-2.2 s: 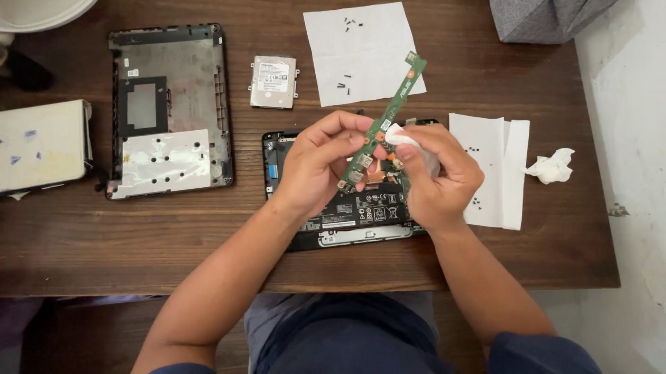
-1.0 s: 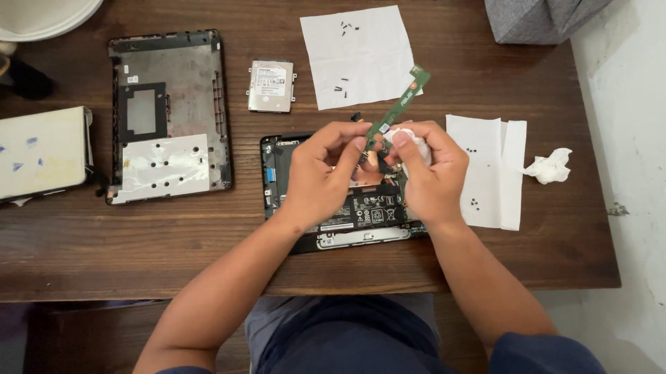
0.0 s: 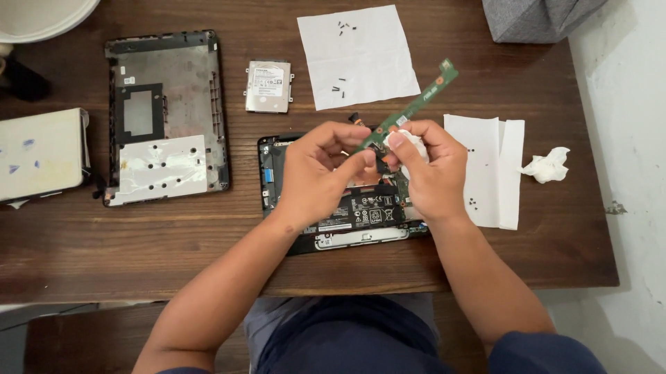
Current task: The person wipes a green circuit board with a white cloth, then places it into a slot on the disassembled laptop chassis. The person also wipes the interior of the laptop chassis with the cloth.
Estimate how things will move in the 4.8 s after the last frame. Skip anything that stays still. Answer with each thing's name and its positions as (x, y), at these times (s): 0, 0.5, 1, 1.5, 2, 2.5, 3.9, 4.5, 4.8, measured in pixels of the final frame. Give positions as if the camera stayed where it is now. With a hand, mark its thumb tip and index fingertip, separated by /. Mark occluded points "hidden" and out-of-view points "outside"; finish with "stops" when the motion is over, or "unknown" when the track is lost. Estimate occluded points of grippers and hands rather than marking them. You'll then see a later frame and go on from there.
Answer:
long green circuit board: (395, 121) (393, 112) (377, 138) (373, 143) (378, 152) (380, 153) (359, 155) (357, 163) (366, 163)
white wiping cloth: (412, 146) (407, 157) (410, 154) (406, 151) (400, 152) (401, 153) (409, 158) (403, 162) (410, 164)
left hand: (371, 155)/(367, 132) (365, 147)/(357, 125) (363, 144)/(356, 125) (363, 148)/(357, 117) (368, 148)/(364, 132) (366, 145)/(362, 129) (356, 139)/(369, 124) (363, 140)/(367, 128) (364, 147)/(368, 131)
right hand: (393, 134)/(392, 135) (381, 143)/(383, 138) (391, 139)/(388, 129) (385, 138)/(380, 132) (387, 142)/(380, 146) (388, 141)/(382, 147) (385, 145)/(387, 139) (385, 145)/(380, 146) (389, 143)/(393, 150)

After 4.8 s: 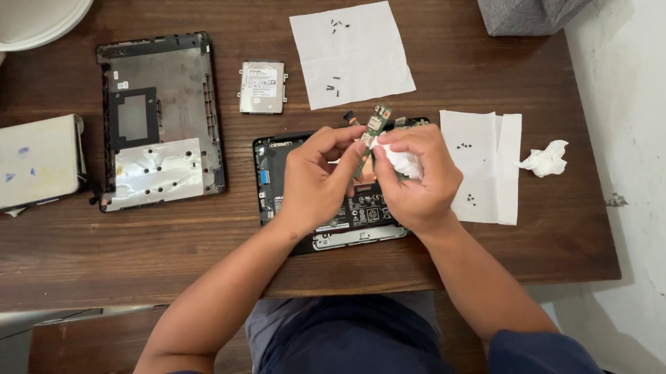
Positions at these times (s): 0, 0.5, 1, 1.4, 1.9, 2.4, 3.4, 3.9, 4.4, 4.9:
long green circuit board: (359, 162) (359, 164) (355, 170) (351, 167) (357, 167) (362, 170) (365, 168) (365, 173) (354, 170) (344, 149)
white wiping cloth: (403, 162) (402, 163) (421, 150) (431, 147) (422, 150) (419, 151) (426, 146) (431, 148) (450, 136) (415, 149)
left hand: (357, 146)/(361, 130) (358, 146)/(363, 129) (360, 150)/(366, 140) (356, 147)/(365, 136) (361, 149)/(366, 133) (364, 151)/(369, 133) (361, 152)/(368, 134) (365, 156)/(374, 134) (362, 148)/(366, 128) (340, 136)/(339, 119)
right hand: (381, 142)/(385, 149) (376, 145)/(395, 163) (399, 129)/(421, 154) (411, 124)/(436, 154) (397, 129)/(420, 154) (392, 130)/(416, 154) (398, 126)/(417, 130) (397, 127)/(420, 133) (433, 111)/(447, 114) (384, 134)/(392, 132)

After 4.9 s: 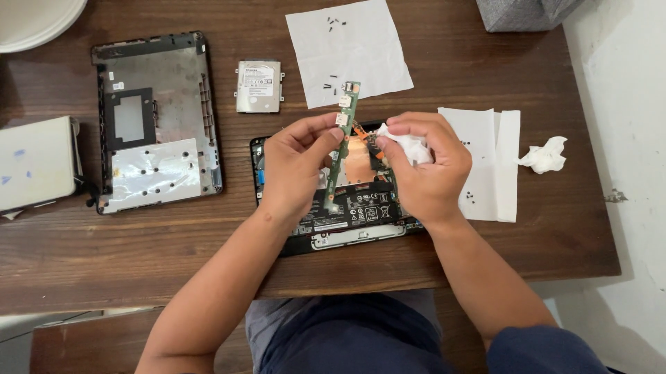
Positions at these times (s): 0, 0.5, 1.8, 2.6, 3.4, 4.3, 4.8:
long green circuit board: (340, 146) (347, 135) (348, 126) (342, 120) (333, 117) (329, 115) (311, 123)
white wiping cloth: (411, 146) (413, 145) (442, 133) (443, 131) (433, 131) (424, 133) (423, 130)
left hand: (337, 133)/(335, 117) (336, 129)/(332, 113) (331, 129)/(313, 126) (323, 126)/(307, 120) (318, 121)/(301, 123) (323, 116)/(312, 120) (341, 132)/(338, 126)
right hand: (380, 131)/(388, 129) (387, 133)/(391, 123) (422, 118)/(424, 106) (425, 114)/(428, 105) (405, 130)/(416, 112) (397, 131)/(409, 113) (403, 124)/(401, 101)

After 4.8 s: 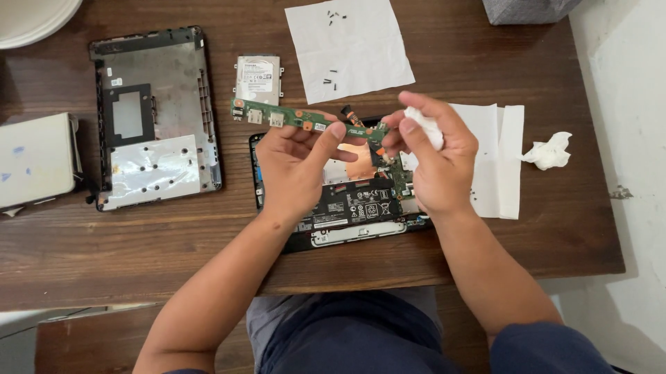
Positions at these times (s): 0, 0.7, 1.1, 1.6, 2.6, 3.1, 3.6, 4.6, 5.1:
long green circuit board: (310, 121) (318, 125) (318, 122) (318, 124) (344, 146) (341, 140) (332, 131) (353, 145) (364, 148)
white wiping cloth: (425, 127) (418, 143) (421, 142) (435, 138) (418, 142) (423, 134) (426, 130) (399, 153) (405, 153)
left hand: (341, 129)/(338, 123) (349, 140)/(345, 133) (346, 129)/(345, 123) (332, 125)/(327, 114) (366, 152)/(358, 130) (363, 145)/(359, 125) (346, 136)/(344, 119) (369, 149)/(356, 121) (378, 159)/(376, 125)
right hand: (404, 121)/(402, 98) (393, 133)/(388, 137) (396, 132)/(392, 136) (417, 120)/(410, 101) (390, 127)/(389, 124) (403, 118)/(401, 117) (409, 115)/(403, 113) (379, 140)/(376, 134) (381, 135)/(379, 134)

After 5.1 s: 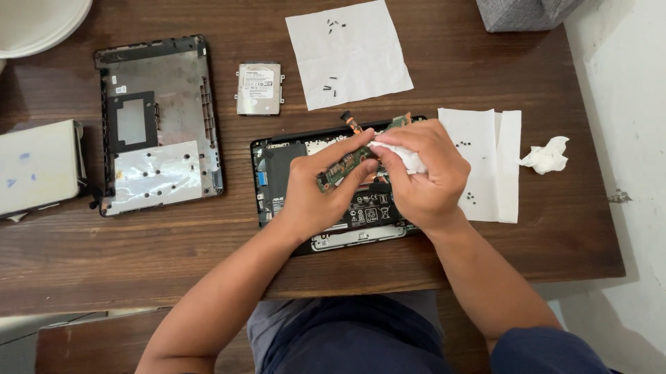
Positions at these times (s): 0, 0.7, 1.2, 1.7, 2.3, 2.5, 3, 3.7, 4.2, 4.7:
long green circuit board: (363, 153) (360, 158) (362, 156) (362, 156) (349, 141) (346, 133) (335, 132) (330, 130) (329, 129) (330, 135)
white wiping cloth: (404, 157) (397, 161) (400, 158) (401, 157) (441, 142) (444, 127) (428, 129) (423, 143) (429, 141) (441, 144)
left hand: (377, 163)/(375, 130) (365, 168)/(366, 130) (364, 166)/(369, 130) (367, 166)/(370, 130) (353, 151)/(364, 132) (340, 143)/(354, 124) (334, 139)/(347, 124) (328, 136)/(340, 125) (328, 136)/(338, 118) (344, 142)/(337, 107)
right hand: (380, 139)/(378, 139) (372, 147)/(369, 145) (379, 142)/(374, 143) (379, 141)/(374, 143) (416, 121)/(426, 121) (423, 114)/(438, 102) (402, 127)/(405, 117) (399, 129)/(395, 121) (392, 127)/(400, 125) (404, 127)/(409, 119)

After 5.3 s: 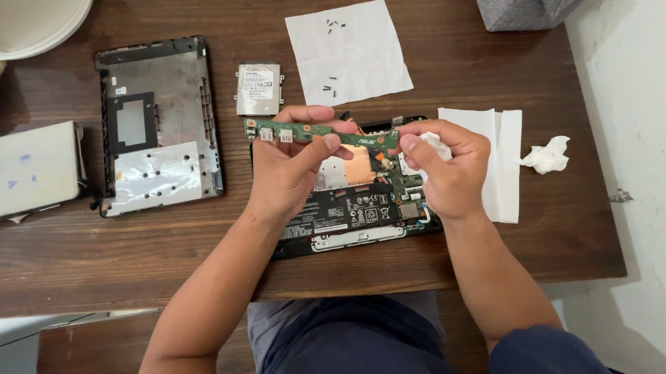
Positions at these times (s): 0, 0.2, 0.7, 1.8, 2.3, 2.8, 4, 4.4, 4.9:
long green circuit board: (323, 134) (322, 136) (315, 146) (315, 150) (315, 149) (308, 149) (311, 152) (310, 152) (313, 157)
white wiping cloth: (435, 146) (430, 147) (413, 149) (409, 150) (410, 150) (412, 146) (412, 137) (409, 139) (406, 142)
left hand: (337, 139)/(332, 112) (343, 142)/(334, 116) (364, 154)/(360, 149) (365, 151)/(364, 154) (368, 148)/(365, 150) (361, 143)/(364, 151) (364, 139)/(363, 149) stops
right hand: (404, 138)/(401, 131) (396, 138)/(396, 134) (384, 145)/(385, 143) (380, 149)/(383, 149) (381, 149)/(383, 147) (386, 142)/(382, 136) (385, 131)/(387, 129) (383, 137)/(384, 125) (378, 140)/(378, 134)

